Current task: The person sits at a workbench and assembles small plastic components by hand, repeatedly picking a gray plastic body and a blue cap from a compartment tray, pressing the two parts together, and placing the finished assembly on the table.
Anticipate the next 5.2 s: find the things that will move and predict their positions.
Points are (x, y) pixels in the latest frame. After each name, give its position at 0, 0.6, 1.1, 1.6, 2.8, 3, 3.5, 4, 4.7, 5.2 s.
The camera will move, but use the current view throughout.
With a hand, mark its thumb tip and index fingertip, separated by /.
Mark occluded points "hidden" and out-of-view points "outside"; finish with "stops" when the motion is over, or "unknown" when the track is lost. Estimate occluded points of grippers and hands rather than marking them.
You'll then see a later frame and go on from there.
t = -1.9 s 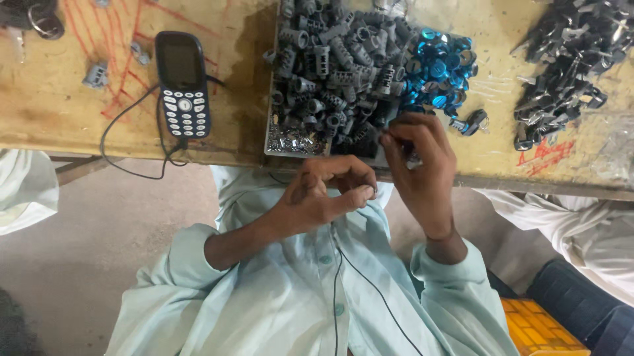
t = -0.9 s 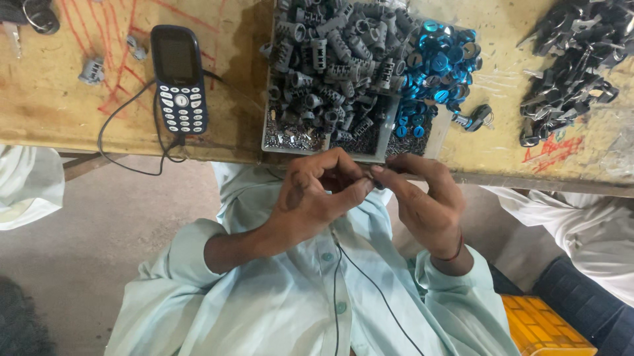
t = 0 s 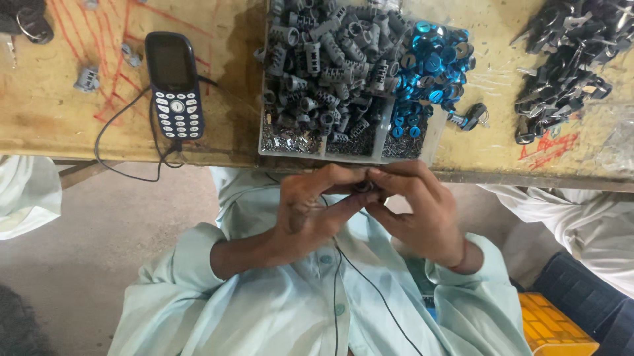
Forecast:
gray lock cylinder body: (366, 187) (373, 166) (378, 181) hidden (381, 197) (385, 201) (374, 204) hidden hidden hidden
blue cap: hidden outside (387, 181) (371, 187) (384, 197) (388, 201) (379, 206) hidden hidden hidden
black keys on a ring with lock cylinder: (469, 117) (469, 117) (469, 117) (469, 117) (420, 175) (402, 180) (392, 190) (415, 221) hidden hidden
left hand: (371, 199)/(369, 175) (361, 184)/(374, 174) (366, 191)/(362, 189) (365, 202)/(376, 188) (374, 202)/(383, 183) (374, 208)/(381, 189) (372, 215)/(359, 194) (358, 223)/(352, 192) (273, 149)/(280, 138) (304, 160)/(308, 148)
right hand: (372, 200)/(376, 172) (533, 27)/outside (395, 182)/(396, 173) (376, 190)/(384, 172) (412, 188)/(449, 188) (401, 196)/(436, 191) (407, 206)/(433, 200) (396, 226)/(402, 175) (376, 146)/(377, 139) (376, 143)/(379, 140)

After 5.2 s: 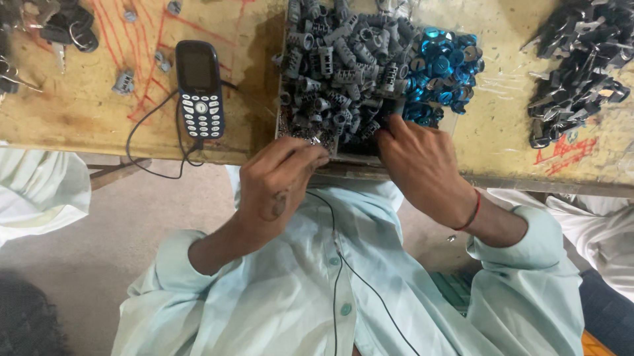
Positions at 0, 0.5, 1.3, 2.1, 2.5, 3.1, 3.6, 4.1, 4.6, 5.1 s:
gray lock cylinder body: hidden hidden (381, 180) (368, 185) (386, 185) (390, 197) (375, 201) (379, 189) (386, 183) (376, 173)
left hand: (317, 162)/(321, 150) (307, 155)/(307, 146) (374, 182)/(376, 170) (369, 186)/(371, 180) (384, 180)/(388, 174) (381, 195)/(386, 191) (369, 205)/(374, 198) (370, 192)/(373, 187) (375, 189)/(368, 187) (374, 182)/(370, 174)
right hand: (388, 149)/(391, 146) (382, 150)/(384, 140) (386, 178)/(394, 171) (422, 157)/(430, 149) (398, 178)/(400, 177) (390, 192)/(404, 191) (380, 205)/(389, 191) (387, 158)/(391, 147) (393, 176)/(388, 166) (388, 180)/(382, 163)

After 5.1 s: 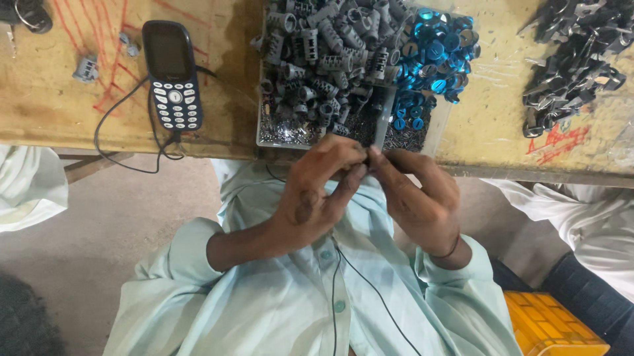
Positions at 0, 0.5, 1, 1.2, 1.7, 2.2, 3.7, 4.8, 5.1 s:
gray lock cylinder body: (367, 163) (372, 183) (381, 178) (383, 184) (361, 201) (365, 202) (474, 86) stops
blue cap: hidden hidden (392, 178) (390, 186) (368, 202) (375, 205) hidden hidden hidden
left hand: (364, 174)/(360, 165) (364, 192)/(369, 183) (363, 197)/(375, 185) (364, 197)/(372, 190) (349, 214)/(352, 204) (367, 210)/(377, 194) (275, 150)/(283, 137) (358, 151)/(358, 139) (362, 159)/(377, 141)
right hand: (378, 171)/(372, 154) (427, 133)/(435, 125) (400, 192)/(394, 171) (400, 188)/(392, 178) (376, 206)/(391, 177) (462, 126)/(455, 112) (387, 144)/(387, 136) (391, 137)/(380, 141) (386, 149)/(374, 149)

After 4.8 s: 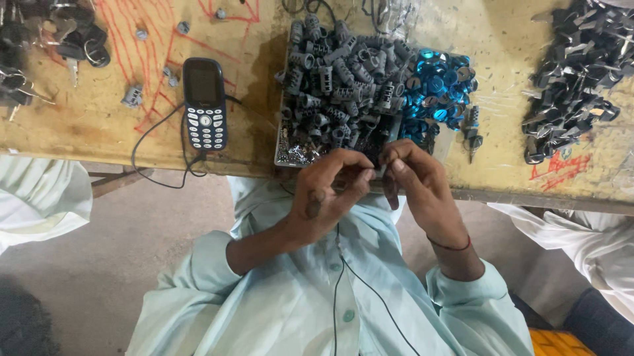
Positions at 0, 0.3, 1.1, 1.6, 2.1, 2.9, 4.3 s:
gray lock cylinder body: (376, 172) (383, 174) (364, 191) (374, 193) (380, 216) (362, 205) (371, 193)
left hand: (367, 175)/(367, 164) (370, 182)/(384, 166) (361, 195)/(362, 189) (369, 198)/(371, 191) (374, 213)/(379, 208) (359, 210)/(363, 209) (367, 195)/(362, 191)
right hand: (397, 163)/(387, 166) (393, 174)/(381, 173) (414, 173)/(423, 171) (426, 172)/(430, 168) (386, 224)/(394, 217) (379, 191)/(381, 178) (381, 202)/(381, 187)

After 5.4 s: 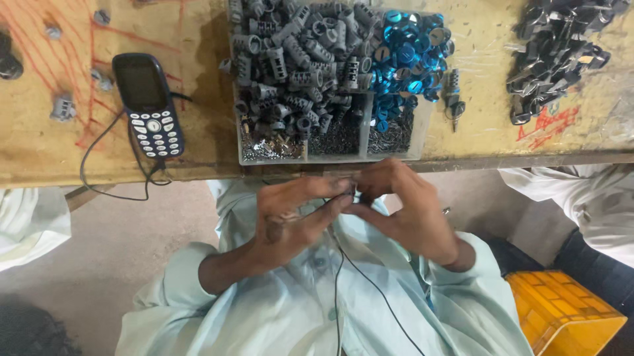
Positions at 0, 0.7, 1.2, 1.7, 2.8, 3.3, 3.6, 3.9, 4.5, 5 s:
gray lock cylinder body: (352, 192) (362, 192) (361, 183) (350, 190) (356, 211) (356, 225) (355, 233) (363, 238) (359, 198) (357, 204)
blue cap: hidden hidden (387, 177) (358, 186) (363, 209) (361, 215) (362, 220) (386, 160) (365, 194) (364, 203)
left hand: (348, 203)/(348, 184) (358, 205)/(360, 185) (357, 197)/(358, 177) (350, 202)/(354, 188) (353, 226)/(349, 217) (345, 226)/(345, 214) (347, 237)/(347, 224) (341, 249)/(349, 243) (348, 211)/(342, 210) (356, 209)/(360, 189)
right hand: (354, 196)/(360, 174) (400, 124)/(406, 119) (400, 176)/(403, 161) (371, 198)/(368, 185) (370, 207)/(376, 197) (374, 217)/(381, 207) (365, 213)/(376, 209) (387, 168)/(387, 152) (374, 197)/(377, 189) (380, 187)/(381, 163)

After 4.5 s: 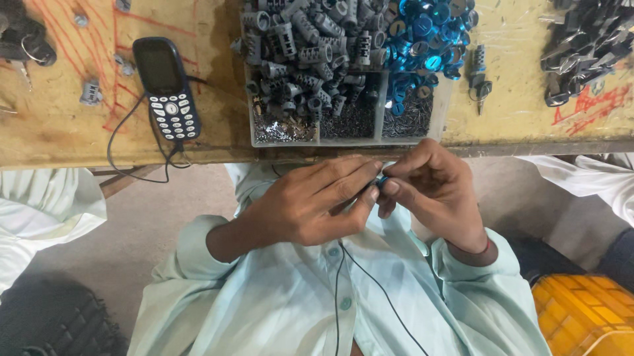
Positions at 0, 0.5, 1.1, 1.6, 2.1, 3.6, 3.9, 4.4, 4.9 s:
gray lock cylinder body: (478, 59) (478, 59) (488, 83) (390, 156) (387, 141) (361, 150) (364, 123) hidden hidden
black keys on a ring: (480, 88) (480, 88) (471, 99) (431, 179) (408, 174) (386, 171) (385, 167) hidden hidden
left hand: (363, 197)/(356, 196) (372, 197)/(376, 174) (380, 194)/(378, 176) (382, 194)/(383, 176) (379, 191)/(381, 169) (379, 206)/(371, 189) (386, 205)/(366, 166) (305, 158)/(298, 143) (272, 147)/(282, 132)
right hand: (391, 185)/(395, 176) (398, 174)/(400, 149) (460, 113)/(487, 91) (450, 177)/(486, 173) (402, 183)/(424, 179) (383, 190)/(401, 174) (385, 206)/(405, 158) (395, 133)/(402, 108) (378, 126)/(380, 122)

